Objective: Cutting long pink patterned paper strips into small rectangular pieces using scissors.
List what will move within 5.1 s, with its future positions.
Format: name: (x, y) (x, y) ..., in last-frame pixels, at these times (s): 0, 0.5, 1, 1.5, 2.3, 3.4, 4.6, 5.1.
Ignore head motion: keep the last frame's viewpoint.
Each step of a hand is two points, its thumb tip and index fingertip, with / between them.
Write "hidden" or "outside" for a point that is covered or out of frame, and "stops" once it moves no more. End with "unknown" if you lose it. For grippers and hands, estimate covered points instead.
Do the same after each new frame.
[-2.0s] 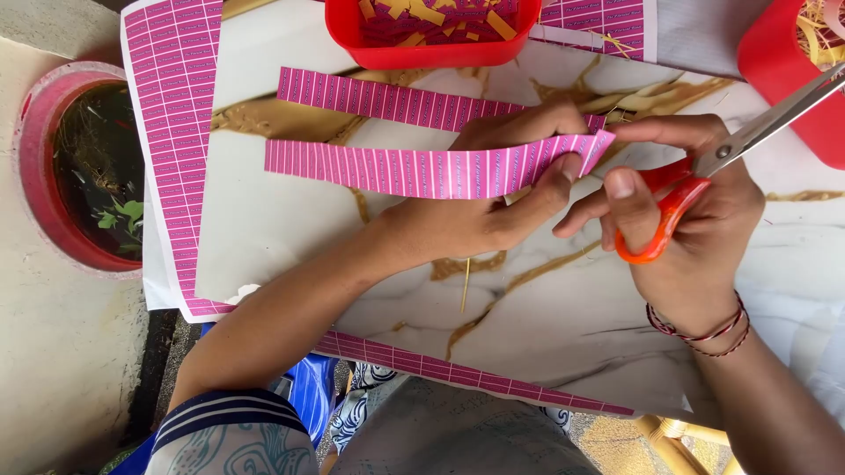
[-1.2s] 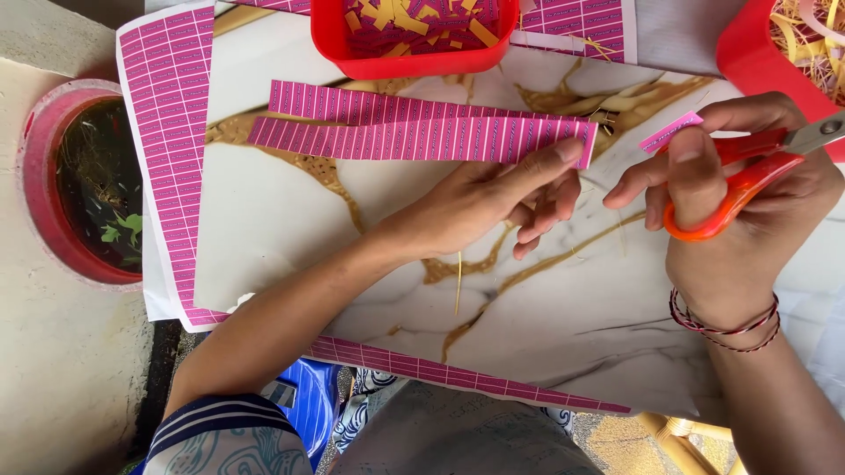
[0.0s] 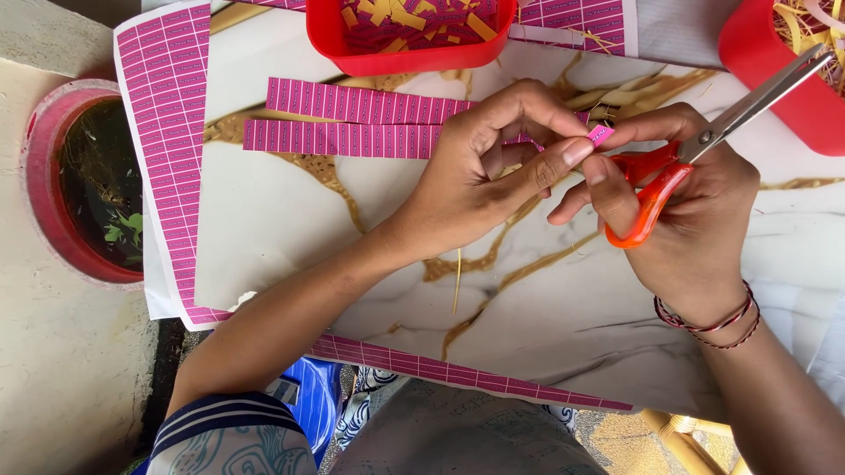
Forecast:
orange-handled scissors: (692, 149) (673, 165) (676, 171) (721, 159) (707, 161) (669, 164) (574, 219) (573, 218)
small pink paper piece with yellow back: (599, 135) (594, 132) (590, 140) (588, 156) (590, 162) (573, 132) (577, 162) (577, 163)
left hand: (578, 153)/(583, 136) (579, 151)/(589, 139) (591, 160)/(585, 152) (589, 171)/(582, 158) (585, 191)/(579, 180) (567, 154)/(540, 165) (572, 187)/(549, 205) (574, 186)/(550, 205)
right hand: (592, 157)/(603, 149) (570, 165)/(587, 172) (576, 168)/(585, 172) (615, 146)/(633, 150) (598, 152)/(615, 164) (614, 210)/(562, 185) (531, 305)/(584, 268) (529, 299)/(582, 264)

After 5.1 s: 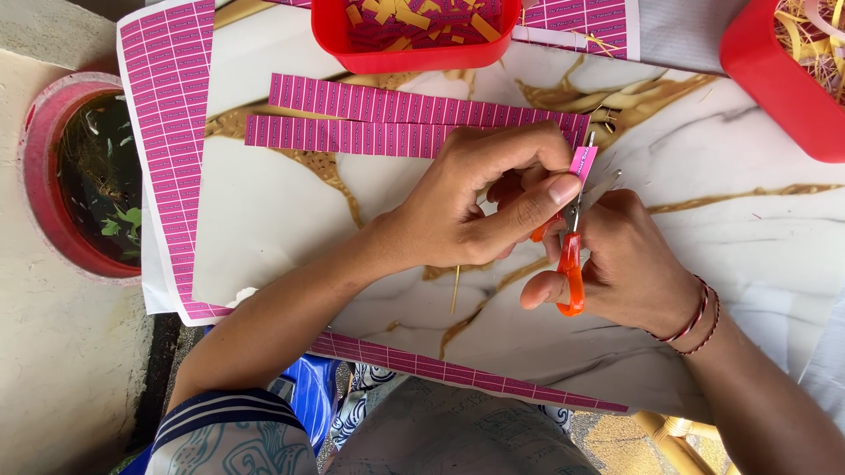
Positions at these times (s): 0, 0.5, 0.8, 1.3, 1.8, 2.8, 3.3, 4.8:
right hand: (530, 298)/(582, 265) (530, 295)/(576, 263) (527, 292)/(579, 259) (528, 291)/(582, 258) (528, 290)/(572, 259) (518, 279)/(555, 247) (507, 270)/(513, 252) (504, 250)/(517, 259)

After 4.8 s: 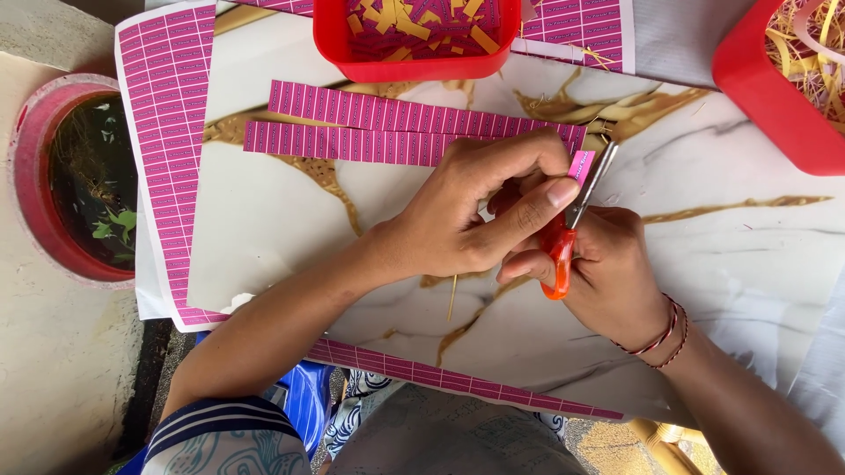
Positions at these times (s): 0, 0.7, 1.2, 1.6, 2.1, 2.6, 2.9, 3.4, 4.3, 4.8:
orange-handled scissors: (572, 219) (679, 196) (684, 191) (687, 182) (705, 164) (718, 151) (711, 153) (713, 150) (700, 147) (712, 145)
small pink paper piece with yellow back: (581, 166) (572, 188) (574, 196) (583, 181) (593, 176) (587, 159) (587, 170) (587, 170) (578, 166) (588, 163)
left hand: (578, 194)/(555, 218) (556, 210)/(528, 220) (534, 207)/(524, 219) (578, 190)/(585, 158) (585, 190)/(599, 165) (584, 175)/(596, 153) (584, 188)/(599, 164) (587, 191)/(602, 167) (589, 192)/(593, 160) (590, 199)/(609, 137)
right hand: (502, 258)/(515, 266) (577, 202)/(589, 186) (577, 197)/(592, 199) (587, 192)/(594, 196) (602, 187)/(609, 189) (630, 167)/(605, 191) (611, 169)/(606, 195) (615, 167)/(607, 188) (607, 166)/(598, 207) (616, 160)/(604, 185)

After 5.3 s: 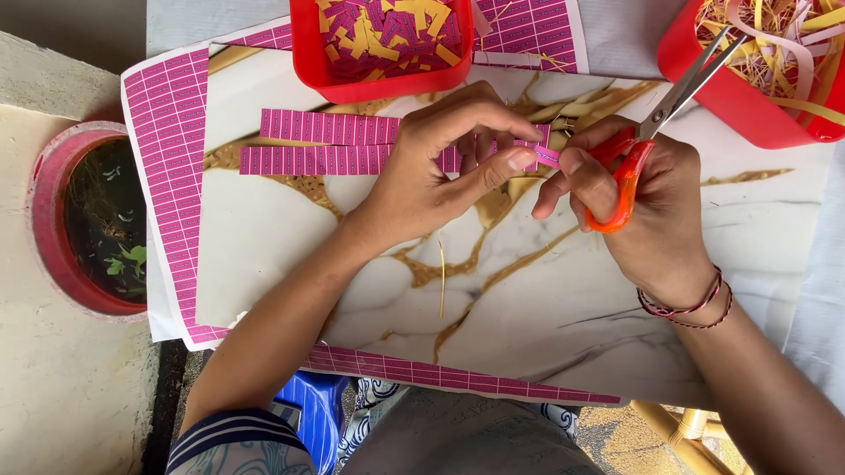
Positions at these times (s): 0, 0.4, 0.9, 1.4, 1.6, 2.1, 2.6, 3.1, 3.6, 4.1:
orange-handled scissors: (648, 129) (643, 143) (640, 145) (685, 127) (664, 133) (683, 127) (652, 146) (644, 143) (620, 162) (656, 137)
small pink paper piece with yellow back: (545, 156) (539, 157) (537, 162) (567, 150) (550, 157) (533, 127) (543, 164) (530, 157) (525, 187) (555, 159)
left hand: (534, 158)/(538, 139) (529, 155)/(515, 158) (530, 163)/(512, 178) (526, 161)/(533, 129) (537, 173)/(546, 146) (513, 134)/(507, 129) (529, 160)/(513, 164) (523, 147)/(513, 153) (531, 167)/(519, 175) (542, 190)/(549, 138)
right hand: (568, 155)/(569, 185) (555, 158)/(558, 169) (548, 164)/(558, 167) (589, 151)/(592, 166) (570, 160)/(575, 171) (587, 137)/(584, 131) (558, 164)/(566, 170) (556, 157)/(547, 149) (534, 182)/(549, 184) (566, 165)/(575, 176)

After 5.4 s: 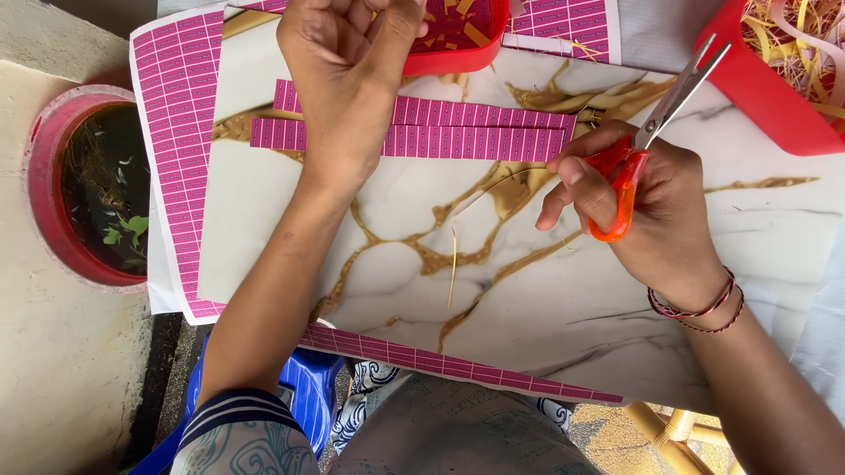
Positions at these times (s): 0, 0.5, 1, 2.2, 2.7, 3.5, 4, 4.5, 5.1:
orange-handled scissors: (643, 139) (635, 144) (630, 146) (616, 151) (612, 156) (737, 118) (710, 121) (671, 137) (787, 157)
long pink patterned paper strip: (412, 141) (412, 141) (412, 141) (412, 141) (412, 141) (412, 141) (398, 131) (418, 114) (480, 147)
left hand: outside/(401, 14) outside/(391, 2) (402, 2)/(402, 11) outside (405, 8)/(396, 9) (542, 166)/(553, 131) (531, 139)/(552, 122) (564, 150)/(574, 110) (566, 257)/(517, 210)
right hand: (566, 160)/(565, 195) (556, 166)/(557, 185) (551, 169)/(557, 196) (543, 177)/(547, 193) (541, 182)/(544, 199) (637, 105)/(674, 79) (598, 122)/(652, 83) (588, 141)/(638, 98) (637, 166)/(702, 118)

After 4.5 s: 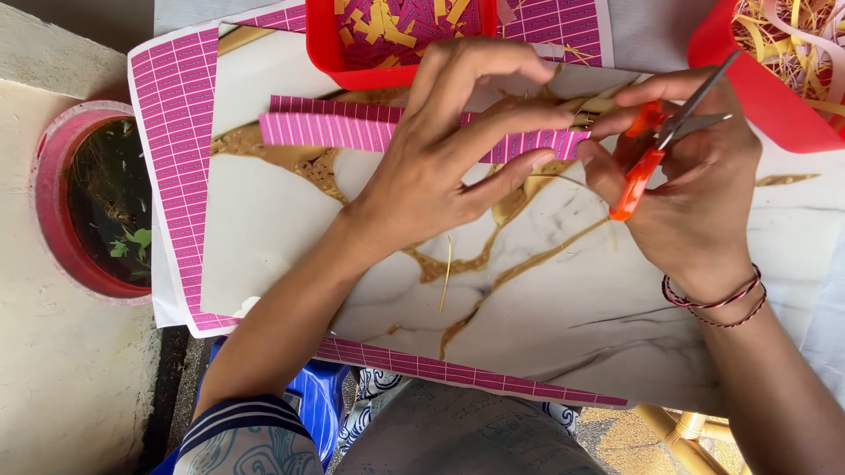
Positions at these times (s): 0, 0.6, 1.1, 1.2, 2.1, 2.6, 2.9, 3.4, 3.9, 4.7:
orange-handled scissors: (663, 139) (778, 158) (627, 178) (602, 190) (558, 214) stops
long pink patterned paper strip: (396, 137) (461, 167) (400, 151) (402, 148) (417, 166) (419, 169) (415, 168) (416, 166) (416, 177) (417, 183)
left hand: (554, 157)/(561, 117) (561, 263)/(511, 217) (540, 173)/(521, 190) (540, 173)/(523, 203) (555, 187)/(532, 198) (539, 193)/(553, 181) (549, 190)/(539, 193) (546, 189)/(550, 186) (537, 204)/(555, 183) (537, 203)/(555, 183)
right hand: (581, 145)/(628, 101) (629, 171)/(692, 121) (548, 223)/(557, 168) (538, 243)/(539, 191) (519, 283)/(540, 252) (518, 282)/(541, 249) (519, 281)/(539, 250) (516, 280)/(545, 248) (509, 278)/(540, 245) (501, 265)/(524, 236)

